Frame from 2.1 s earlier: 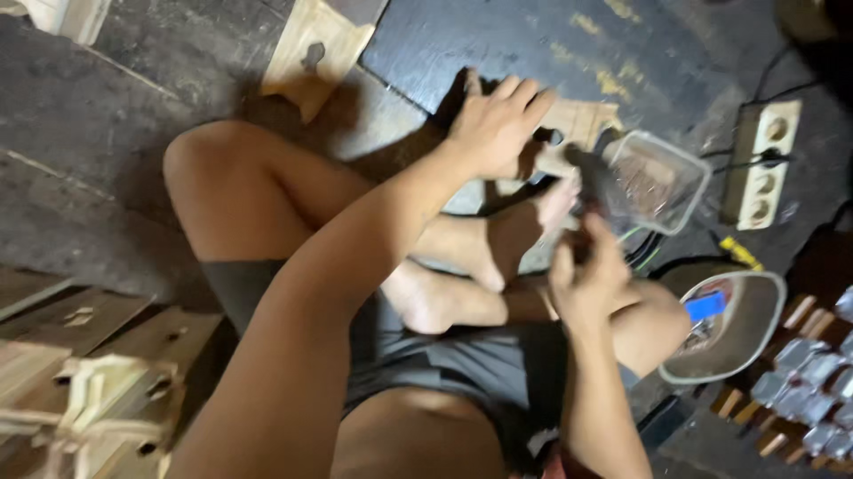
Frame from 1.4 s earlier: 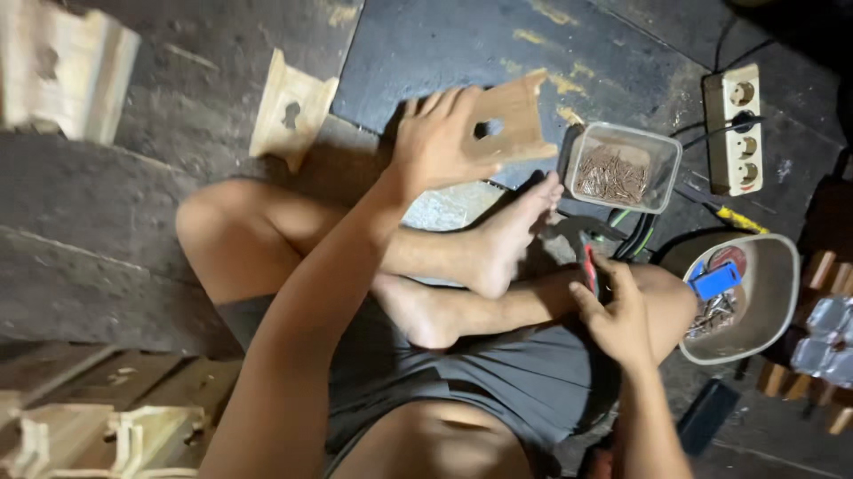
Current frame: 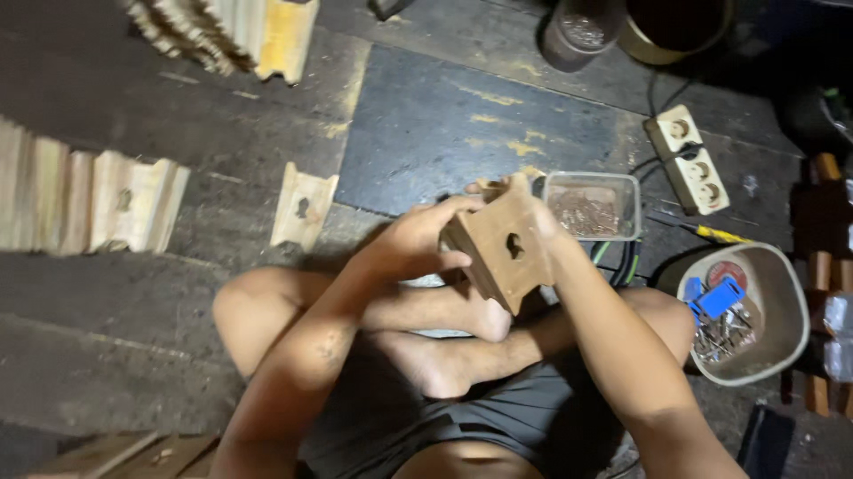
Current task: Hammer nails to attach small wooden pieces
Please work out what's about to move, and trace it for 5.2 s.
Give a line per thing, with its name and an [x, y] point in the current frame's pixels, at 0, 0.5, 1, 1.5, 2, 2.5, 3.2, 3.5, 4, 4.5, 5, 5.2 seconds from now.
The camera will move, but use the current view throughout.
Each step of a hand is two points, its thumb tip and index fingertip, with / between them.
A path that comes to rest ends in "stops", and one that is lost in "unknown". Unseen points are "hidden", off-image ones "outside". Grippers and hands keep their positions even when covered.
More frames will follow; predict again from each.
wooden box assembly with keyhole cutouts: [504, 249] [470, 204] [462, 224] [478, 201] [493, 195] [494, 195] [496, 193] [498, 191] [503, 189] stops
claw hammer with red and black handle: hidden [563, 280] [563, 280] [563, 280] [563, 280] [563, 280] [564, 279] [565, 278] [566, 277] [564, 270] [531, 232] [527, 235]
small nail: hidden hidden hidden [599, 202] [516, 214] [499, 216] [497, 214] [491, 213] [498, 207] [496, 213] stops
left hand: [475, 263]/[488, 204] [460, 230]/[445, 213] [428, 258]/[433, 194] [447, 232]/[470, 164] [484, 225]/[495, 158] [487, 222]/[493, 158] [477, 218]/[491, 158] [481, 215]/[488, 160] [507, 212]/[500, 212] [504, 220]/[495, 220] [490, 214]/[479, 221] [499, 212]/[481, 219]
right hand: [504, 184]/[480, 179] [572, 216]/[575, 213] [583, 217]/[585, 214] [604, 209]/[605, 208] [520, 211]/[524, 211] [506, 213]/[507, 216] [503, 212]/[507, 213] [498, 211]/[498, 210] [554, 283]/[583, 260] [565, 297]/[565, 261] [526, 261]/[534, 220] [523, 261]/[531, 221]

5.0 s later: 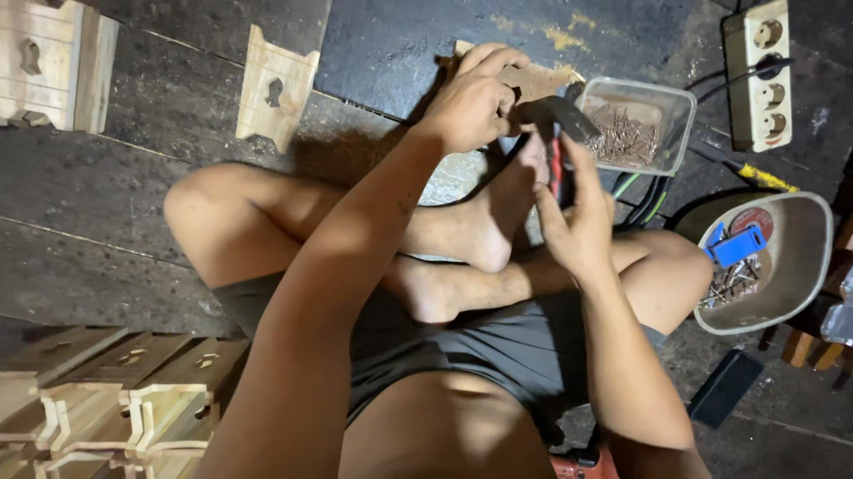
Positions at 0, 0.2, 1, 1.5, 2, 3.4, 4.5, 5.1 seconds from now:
wooden box assembly with keyhole cutouts: [530, 88] [532, 89] [512, 96] [514, 97] [516, 91] [513, 99] [522, 90] [523, 85]
claw hammer with red and black handle: [556, 153] [550, 156] [629, 168] [616, 167] [546, 155] [573, 188] [531, 160] [553, 139]
left hand: [504, 123]/[490, 130] [515, 121]/[493, 128] [490, 139]/[520, 46] [491, 117]/[511, 49] [496, 130]/[512, 53] [494, 127]/[511, 46] [491, 120]/[512, 44] [495, 118]/[510, 48]
right hand: [542, 189]/[562, 137] [538, 188]/[558, 138] [594, 201]/[653, 163] [577, 203]/[637, 165] [528, 186]/[556, 148] [542, 203]/[556, 198] [524, 197]/[543, 161] [533, 195]/[554, 153]

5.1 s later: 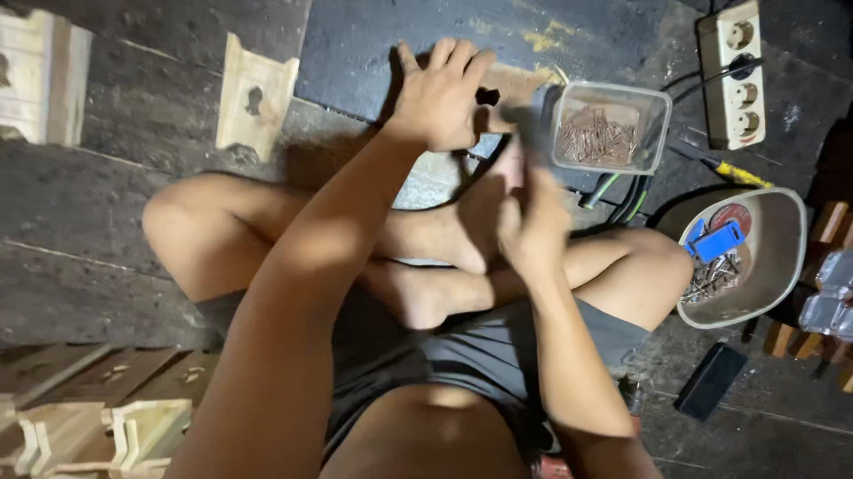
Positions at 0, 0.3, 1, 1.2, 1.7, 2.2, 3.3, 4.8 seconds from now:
wooden box assembly with keyhole cutouts: [498, 97] [489, 111] [518, 177] [539, 204] [576, 271] [509, 145] [438, 100] [459, 114]
claw hammer with red and black handle: [529, 149] [513, 187] [584, 220] [574, 228] stops
flat wooden panel with keyhole cutout: [255, 101] [255, 101] [255, 101] [255, 101] [255, 101] [255, 101] [258, 86] [468, 102]
left hand: [473, 130]/[485, 62] [474, 146]/[485, 63] [505, 192]/[557, 140] [548, 240]/[598, 203] [523, 443]/[636, 339] [504, 184]/[494, 97] [292, 118]/[235, 52] [444, 142]/[468, 68]
right hand: [512, 204]/[530, 162] [513, 215]/[528, 171] [572, 244]/[585, 214] [533, 260]/[618, 174] [633, 236]/[597, 218] [491, 221]/[559, 156] [446, 149]/[472, 70] [489, 156]/[503, 78]

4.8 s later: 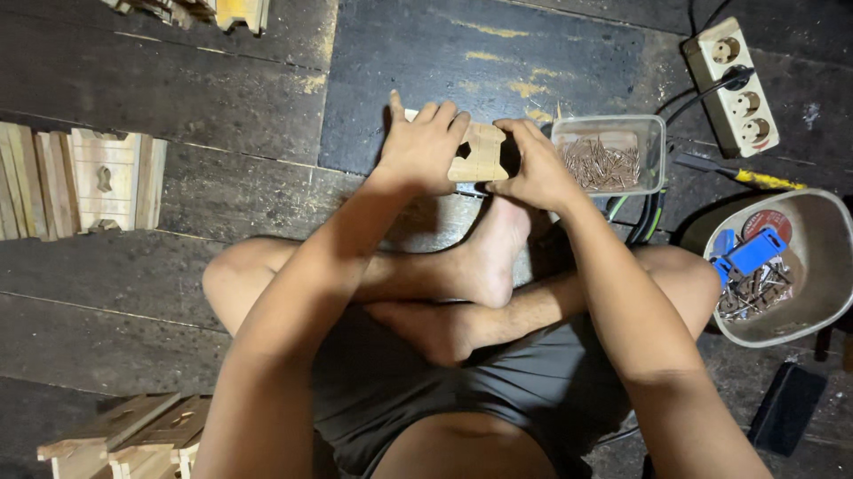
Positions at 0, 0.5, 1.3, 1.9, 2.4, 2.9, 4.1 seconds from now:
wooden box assembly with keyhole cutouts: [460, 160] [478, 159] [479, 158] [478, 161] [479, 163] [477, 168] [484, 161]
claw hammer with red and black handle: [577, 252] [577, 252] [577, 252] [577, 252] [577, 252] [577, 252] [583, 225]
flat wooden panel with keyhole cutout: [464, 149] [473, 156] [477, 158] [471, 160] stops
small nail: hidden hidden [594, 154] [496, 172] [490, 172] [483, 172] hidden
left hand: [449, 185]/[463, 119] [471, 190]/[480, 119] [465, 183]/[477, 122] [469, 191]/[478, 119] [467, 188]/[474, 131] [468, 185]/[473, 140] [473, 188]/[468, 153]
right hand: [492, 192]/[494, 123] [599, 157]/[606, 142] [599, 161]/[599, 157] [504, 175]/[498, 168] [503, 177]/[498, 155] [499, 174]/[487, 160] [570, 249]/[589, 193]

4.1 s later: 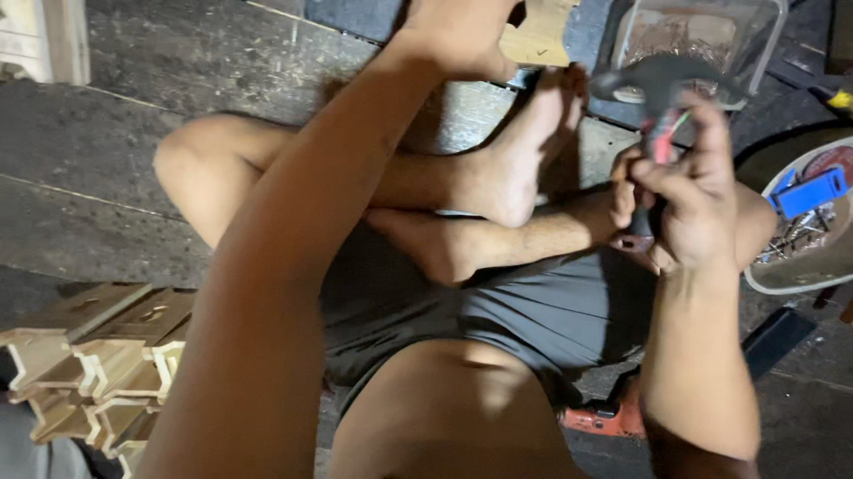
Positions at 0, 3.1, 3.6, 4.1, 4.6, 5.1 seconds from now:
claw hammer with red and black handle: [657, 140] [580, 105] [572, 105] [611, 112] [618, 114] [623, 113]
flat wooden panel with keyhole cutout: [530, 27] [523, 27] [524, 22] [525, 27] [526, 21] [522, 9]
left hand: [510, 72]/[510, 18] [503, 76]/[503, 25] [508, 82]/[513, 4] [499, 75]/outside [523, 60]/outside [506, 73]/outside
right hand: [628, 170]/[676, 96] [570, 129]/[610, 82] [557, 142]/[580, 102] [580, 137]/[625, 100] [580, 132]/[621, 88] [576, 142]/[589, 127]

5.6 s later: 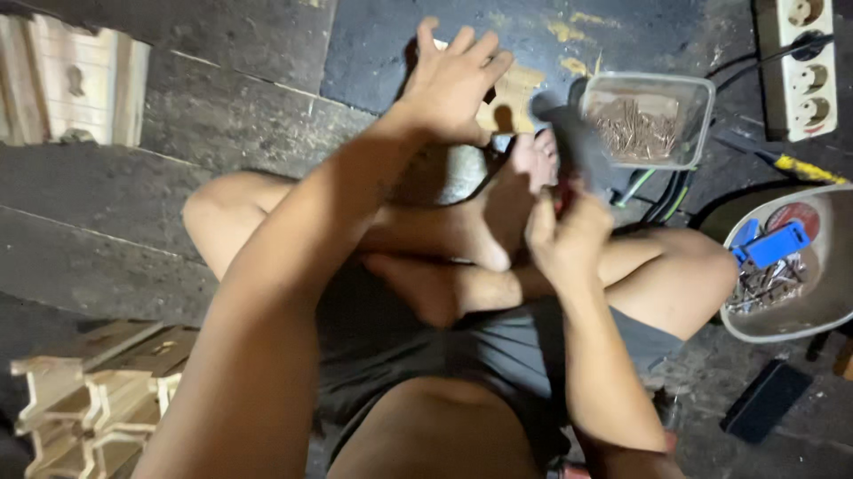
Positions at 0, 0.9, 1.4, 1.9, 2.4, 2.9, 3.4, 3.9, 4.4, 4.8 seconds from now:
wooden box assembly with keyhole cutouts: [501, 101] [464, 54] [493, 96] [490, 102] [502, 107] [491, 109] [496, 110] [497, 110] [491, 108] [487, 103]
claw hammer with red and black handle: [570, 173] [599, 221] [579, 218] stops
flat wooden panel with keyhole cutout: [498, 96] [466, 47] [495, 94] [490, 101] [501, 101] [493, 103] [496, 105] [497, 104] [491, 101] [489, 96]
small nail: hidden hidden hidden hidden hidden hidden hidden [652, 133] [481, 125] [469, 126]
left hand: [485, 148]/[500, 69] [463, 117]/[491, 46] [456, 146]/[453, 90] [450, 140]/[444, 115] [450, 128]/[442, 119] [455, 138]/[446, 109] [459, 133]/[449, 122] stops
right hand: [535, 201]/[546, 176] [585, 229]/[594, 216] [530, 146]/[553, 87] [524, 144]/[556, 127] [531, 147]/[560, 139] [623, 116]/[623, 112] [637, 146]/[640, 141] [654, 137]/[659, 128] [487, 120]/[491, 122] [475, 123]/[479, 123]

